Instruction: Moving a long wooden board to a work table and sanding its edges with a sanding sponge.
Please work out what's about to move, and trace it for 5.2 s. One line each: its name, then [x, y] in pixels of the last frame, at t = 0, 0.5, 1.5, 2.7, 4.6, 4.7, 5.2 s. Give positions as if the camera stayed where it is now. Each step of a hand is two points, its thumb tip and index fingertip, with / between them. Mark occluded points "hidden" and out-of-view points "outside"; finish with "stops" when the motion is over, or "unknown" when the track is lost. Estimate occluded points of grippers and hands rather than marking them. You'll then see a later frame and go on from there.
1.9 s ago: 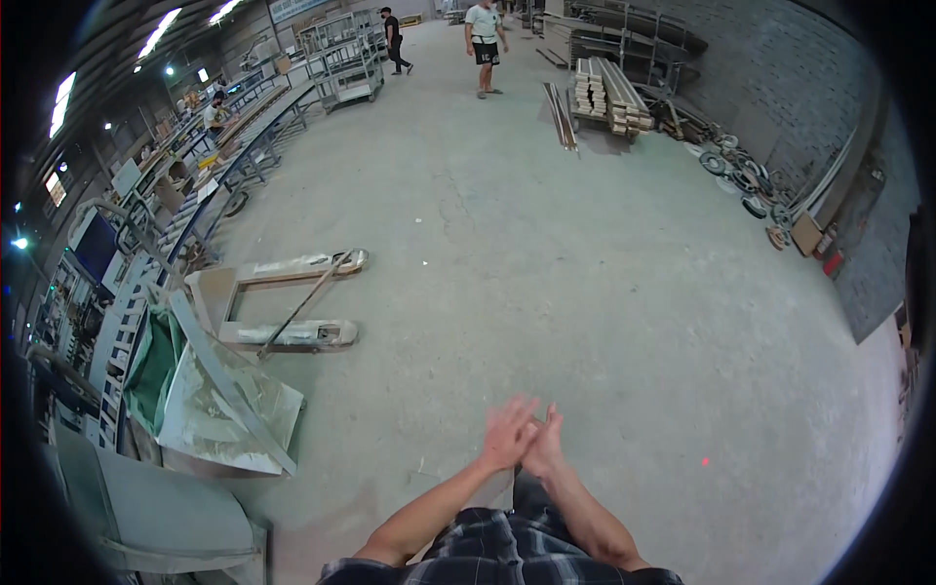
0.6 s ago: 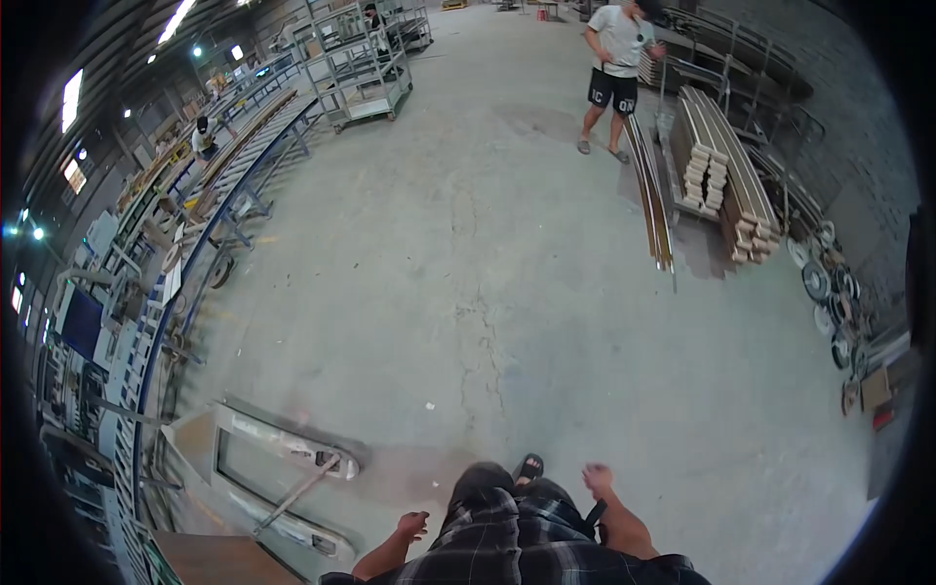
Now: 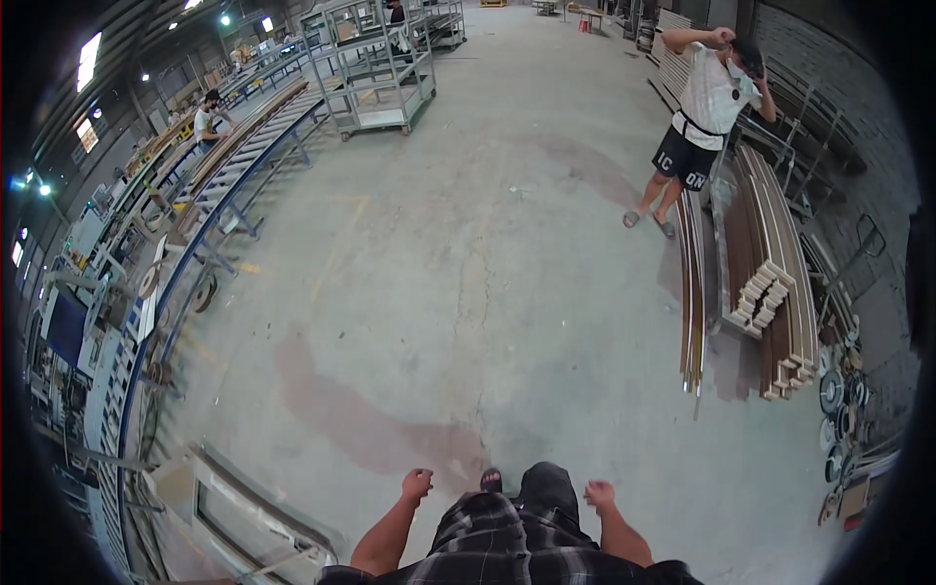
left hand: [430, 471]/[429, 473] [465, 356]/[461, 363] [484, 158]/[477, 167] [461, 93]/[467, 97] [428, 48]/[427, 51] [429, 53]/[427, 56] [424, 52]/[421, 56]
right hand: [584, 486]/[587, 484] [606, 338]/[606, 340] [567, 163]/[568, 165] [518, 87]/[519, 88] [462, 53]/[462, 54] [471, 53]/[473, 54] [442, 41]/[442, 42]

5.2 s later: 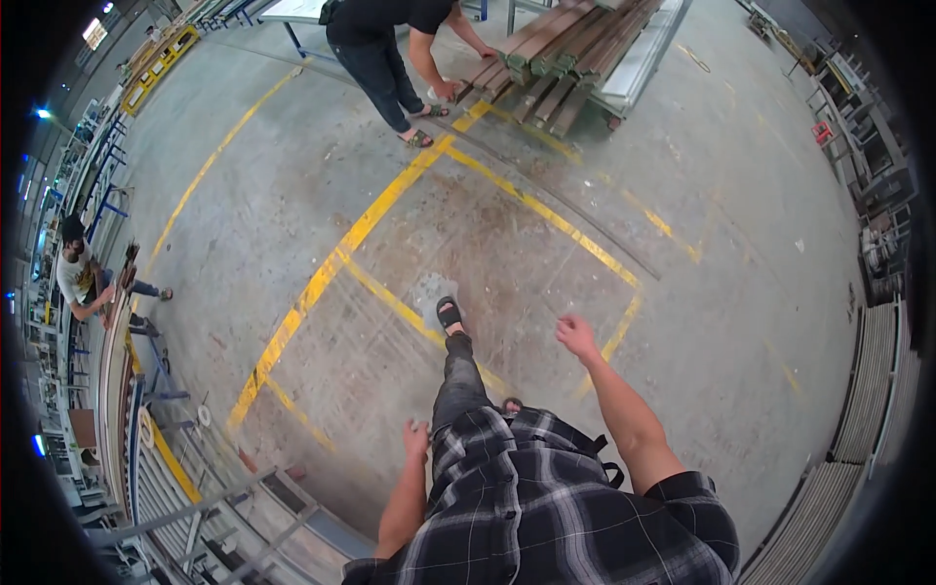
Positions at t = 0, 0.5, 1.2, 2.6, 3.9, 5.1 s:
left hand: [421, 424]/[410, 420] [370, 273]/[360, 275] [400, 170]/[391, 176] [396, 133]/[388, 139] [405, 119]/[398, 124] [407, 128]/[400, 134]
right hand: [554, 328]/[559, 320] [543, 250]/[545, 253] [489, 106]/[493, 109] [517, 124]/[520, 129] stops

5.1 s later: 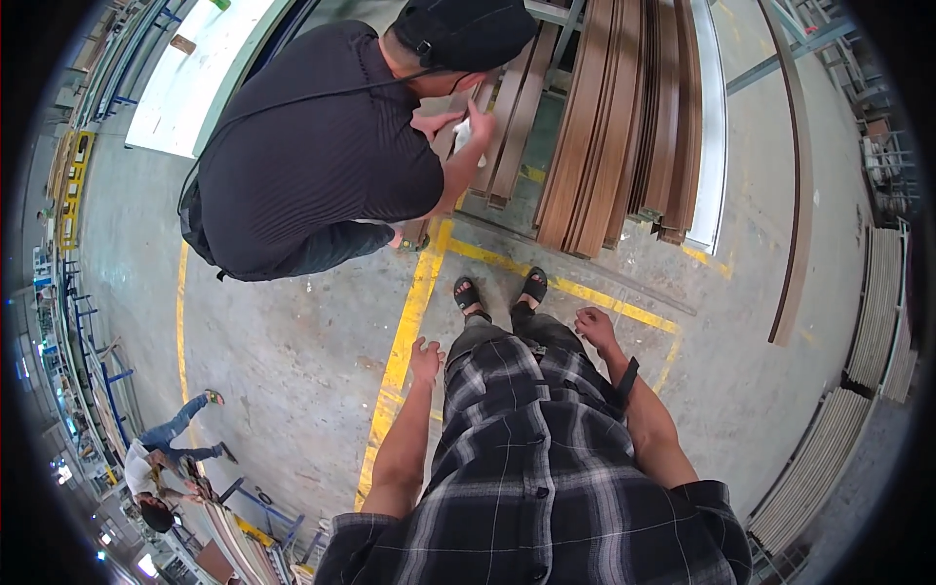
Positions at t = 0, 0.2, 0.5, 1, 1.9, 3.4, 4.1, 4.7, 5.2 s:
long brown wooden board: [467, 140] [467, 140] [467, 140] [467, 140] [467, 140] [467, 140] [467, 140] [521, 78] [498, 124]
left hand: [435, 343]/[424, 337] [434, 343]/[423, 337] [435, 349]/[425, 343] [431, 366]/[423, 362] [418, 366]/[409, 362] [425, 362]/[417, 360] [405, 295]/[401, 297] [464, 196]/[449, 192] [416, 289]/[402, 284]
right hand: [575, 316]/[577, 315] [574, 316]/[576, 314] [571, 320]/[573, 316] [493, 272]/[507, 229] [493, 301]/[502, 266] [514, 311]/[515, 302] [478, 299]/[480, 295] [482, 340]/[485, 336] [459, 183]/[467, 185]

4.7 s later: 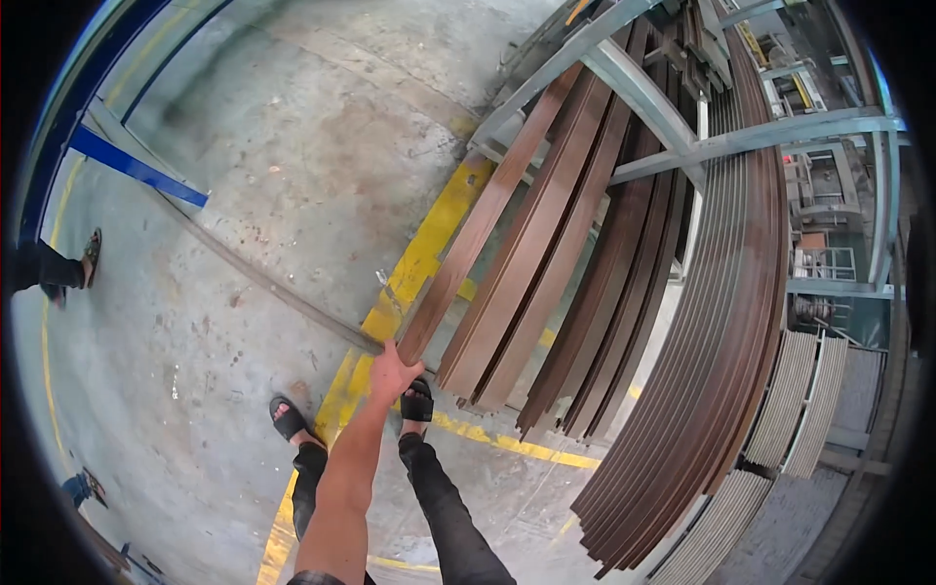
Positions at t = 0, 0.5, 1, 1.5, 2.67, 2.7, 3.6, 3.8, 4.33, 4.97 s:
long brown wooden board: [519, 161] [454, 224] [430, 308] [389, 392] outside hidden hidden hidden hidden hidden
left hand: [419, 362]/[396, 345] [343, 499]/[318, 481] [284, 520]/[255, 489] [393, 456]/[360, 419] unknown
right hand: outside [432, 377]/[442, 373] [384, 413]/[384, 406] [317, 562]/[310, 550] [236, 518]/[222, 504] [225, 515]/[212, 501] unknown

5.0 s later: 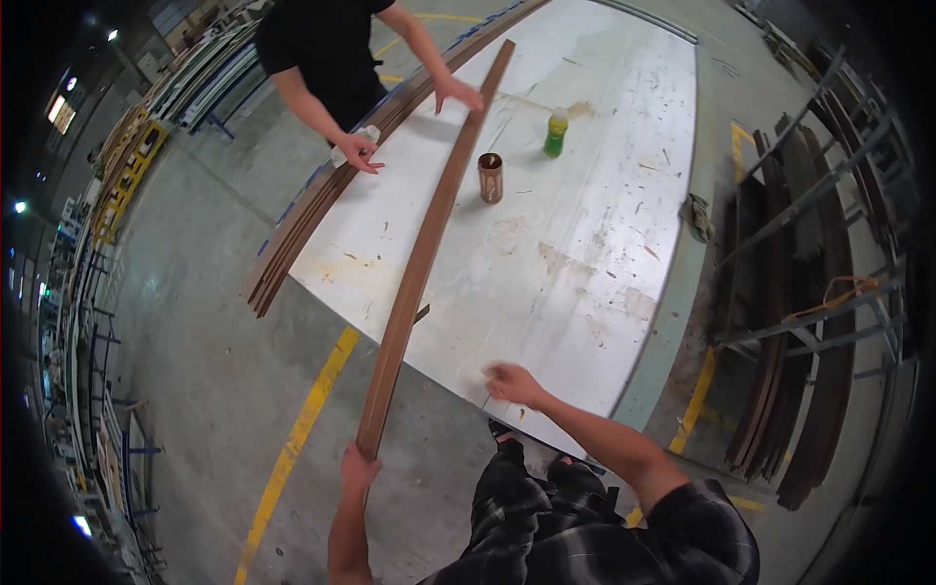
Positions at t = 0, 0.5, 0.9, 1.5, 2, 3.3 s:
long brown wooden board: [421, 260] [442, 180] [405, 174] stops
long brown wooden board: [769, 314] [769, 314] [769, 314] [769, 314] [801, 392] [779, 420]
left hand: [380, 462]/[358, 446] [380, 365]/[354, 349] [484, 519]/[480, 521] [678, 453]/[668, 448] [738, 451]/[721, 438] [701, 500]/[686, 486]
right hand: [490, 378]/[489, 374] [625, 484]/[627, 485] [629, 502]/[634, 496] [671, 558]/[666, 557] [699, 564]/[696, 564] [721, 449]/[719, 441]

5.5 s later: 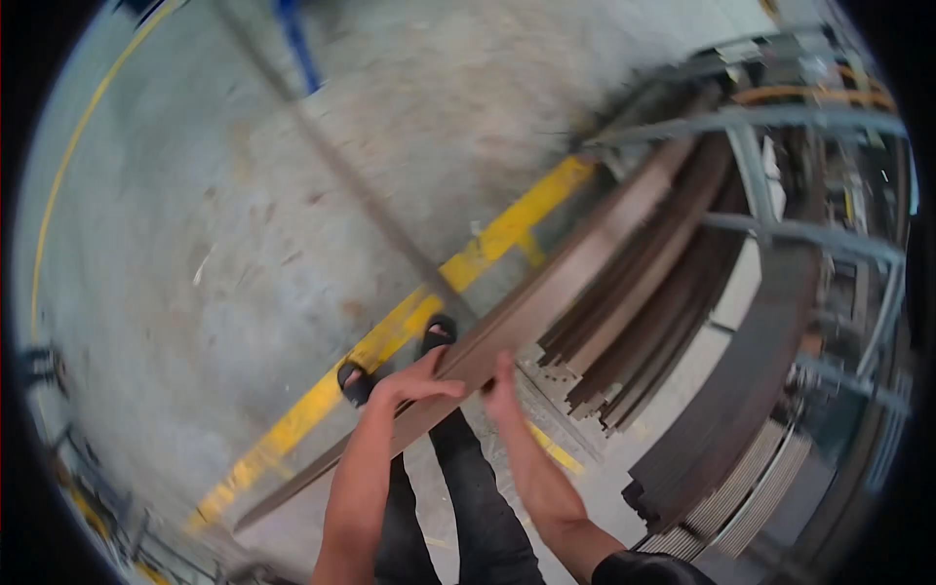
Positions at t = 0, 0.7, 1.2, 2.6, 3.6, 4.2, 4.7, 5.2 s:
long brown wooden board: [519, 322] [570, 339] [532, 531] hidden hidden hidden hidden outside
left hand: [465, 392]/[451, 348] [337, 522]/[333, 471] outside/[284, 578] unknown
right hand: [503, 355]/[496, 346] [624, 281]/[603, 267] [592, 397]/[563, 369] [341, 396]/[332, 338] unknown

